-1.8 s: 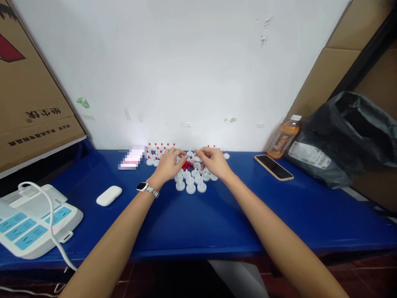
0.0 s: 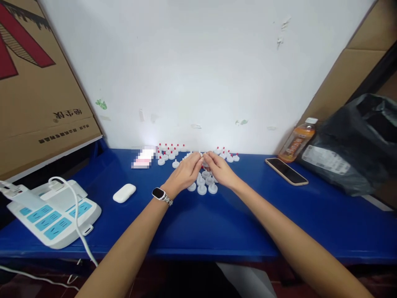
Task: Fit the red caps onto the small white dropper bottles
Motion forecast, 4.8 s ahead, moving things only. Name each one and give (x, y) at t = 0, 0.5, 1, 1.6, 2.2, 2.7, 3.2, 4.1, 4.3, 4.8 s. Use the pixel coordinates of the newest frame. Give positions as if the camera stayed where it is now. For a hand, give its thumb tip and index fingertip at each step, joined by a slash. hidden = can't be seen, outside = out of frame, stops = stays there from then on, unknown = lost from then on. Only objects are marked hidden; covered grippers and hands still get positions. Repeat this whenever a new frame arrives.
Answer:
white dropper nozzle: (203, 156) (203, 155) (223, 153) hidden hidden hidden hidden hidden hidden hidden
white dropper nozzle: hidden hidden hidden hidden (171, 155) (178, 146) (209, 154) (203, 160) (205, 159) (211, 159)
small red cap: hidden hidden hidden hidden (171, 149) (178, 142) (208, 152) hidden hidden hidden
left hand: (203, 160)/(198, 168) (202, 152)/(199, 164) (205, 162)/(202, 164) (170, 155)/(171, 161) (162, 154)/(163, 159) (169, 154)/(170, 159) (205, 151)/(203, 158) (201, 152)/(197, 164) (202, 152)/(198, 165) (205, 155)/(201, 163)
right hand: (203, 155)/(206, 165) (205, 160)/(204, 162) (225, 145)/(218, 151) (186, 150)/(186, 155) (171, 154)/(174, 153) (180, 143)/(180, 144) (205, 157)/(207, 155) (200, 167)/(207, 167) (202, 160)/(211, 169) (210, 150)/(215, 168)

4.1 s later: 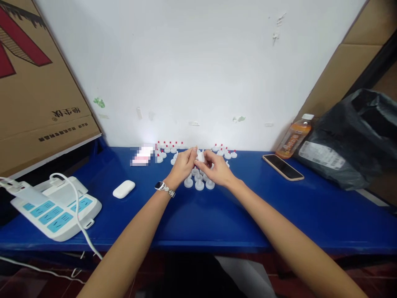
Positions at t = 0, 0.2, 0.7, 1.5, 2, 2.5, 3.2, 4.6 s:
white dropper nozzle: (200, 156) (201, 155) (208, 155) (216, 147) (209, 153) (200, 156) hidden hidden
white dropper nozzle: hidden hidden hidden hidden hidden hidden (179, 149) (207, 148)
left hand: (198, 149)/(195, 161) (199, 148)/(196, 161) (202, 151)/(198, 160) (188, 141)/(186, 155) (197, 156)/(197, 155) (205, 164)/(199, 156) (172, 159)/(172, 160) (207, 154)/(205, 160)
right hand: (197, 163)/(204, 163) (198, 156)/(208, 165) (207, 146)/(212, 164) (214, 143)/(219, 155) (203, 153)/(206, 153) (201, 151)/(200, 152) (181, 147)/(179, 148) (207, 144)/(205, 149)

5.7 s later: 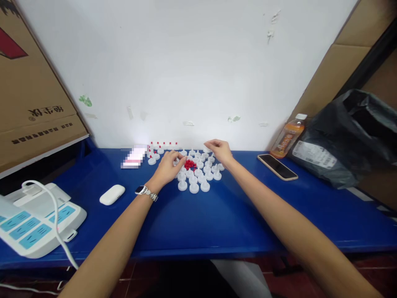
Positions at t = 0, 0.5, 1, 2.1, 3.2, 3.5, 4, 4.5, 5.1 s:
white dropper nozzle: hidden hidden (173, 152) (183, 152) (194, 156) (199, 159) (196, 159) (208, 152) (204, 155)
left hand: (186, 158)/(183, 163) (186, 161)/(183, 165) (168, 158)/(167, 161) (185, 153)/(181, 159) (192, 150)/(190, 164) (192, 153)/(191, 165) (195, 162)/(193, 169) (179, 145)/(178, 160) (189, 157)/(189, 159)
right hand: (205, 144)/(205, 146) (203, 149)/(201, 149) (171, 148)/(175, 148) (186, 156)/(183, 156) (196, 161)/(191, 157) (196, 161)/(193, 161) (196, 164)/(199, 171) (207, 153)/(205, 156) (203, 152)/(200, 153)

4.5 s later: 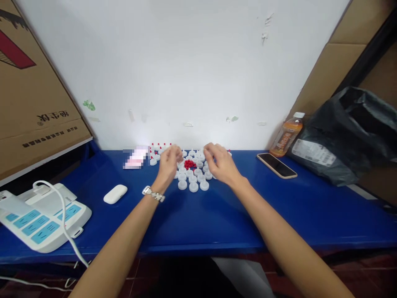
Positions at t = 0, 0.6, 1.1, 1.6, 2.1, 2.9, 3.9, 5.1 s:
white dropper nozzle: (207, 151) (203, 154) (205, 170) hidden hidden hidden hidden hidden
white dropper nozzle: hidden hidden hidden hidden hidden (179, 155) (176, 149) (203, 151)
left hand: (179, 145)/(178, 160) (188, 157)/(189, 159) (191, 163)/(188, 168) (191, 188)/(181, 182) (180, 179)/(171, 179) (165, 168)/(158, 172) (165, 159)/(159, 167) (187, 149)/(185, 154)
right hand: (205, 152)/(203, 156) (202, 151)/(199, 153) (205, 167)/(215, 178) (210, 178)/(209, 175) (204, 184)/(201, 179) (178, 154)/(178, 155) (177, 144)/(175, 145) (204, 146)/(203, 148)

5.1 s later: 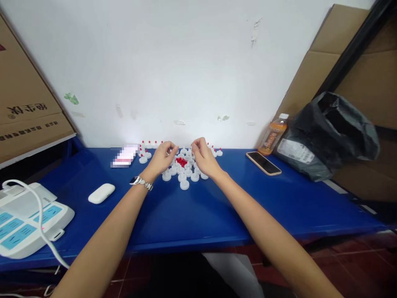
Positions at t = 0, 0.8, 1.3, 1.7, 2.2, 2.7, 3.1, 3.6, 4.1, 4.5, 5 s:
white dropper nozzle: (193, 149) (185, 142) (179, 148) hidden hidden hidden hidden hidden hidden hidden hidden
white dropper nozzle: hidden hidden hidden (162, 146) (165, 140) (186, 151) (183, 156) (184, 154) (184, 152) (198, 149) (191, 156)
small red cap: hidden hidden hidden (161, 142) (164, 136) (183, 148) hidden hidden hidden hidden hidden
left hand: (178, 146)/(176, 152) (175, 156)/(173, 160) (168, 159)/(167, 163) (162, 160)/(164, 160) (157, 157)/(161, 156) (183, 148)/(178, 154) (180, 149)/(178, 157) (181, 144)/(179, 156) (182, 142)/(180, 154) (174, 145)/(172, 151) (172, 152)/(172, 156)
right hand: (194, 144)/(193, 146) (186, 139)/(184, 140) (179, 144)/(180, 144) (161, 144)/(165, 142) (163, 139)/(165, 140) (181, 153)/(183, 152) (180, 160)/(179, 154) (181, 159)/(180, 153) (181, 157)/(179, 152) (194, 149)/(196, 150) (188, 155)/(189, 156)

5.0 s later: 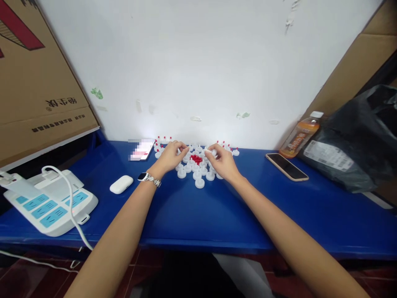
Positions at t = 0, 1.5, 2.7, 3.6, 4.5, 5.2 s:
white dropper nozzle: (208, 153) (190, 169) hidden hidden hidden hidden
white dropper nozzle: hidden (157, 150) (204, 150) (212, 148) (210, 172) (210, 178)
small red cap: hidden (156, 146) (199, 148) hidden hidden (190, 156)
left hand: (189, 149)/(188, 152) (162, 151)/(161, 151) (200, 139)/(197, 155) (188, 135)/(187, 151) (186, 148)/(186, 151) (190, 158)/(189, 159)
right hand: (206, 152)/(207, 154) (190, 169)/(189, 172) (201, 153)/(202, 149) (208, 149)/(211, 147) (206, 169)/(209, 172) (215, 179)/(211, 180)

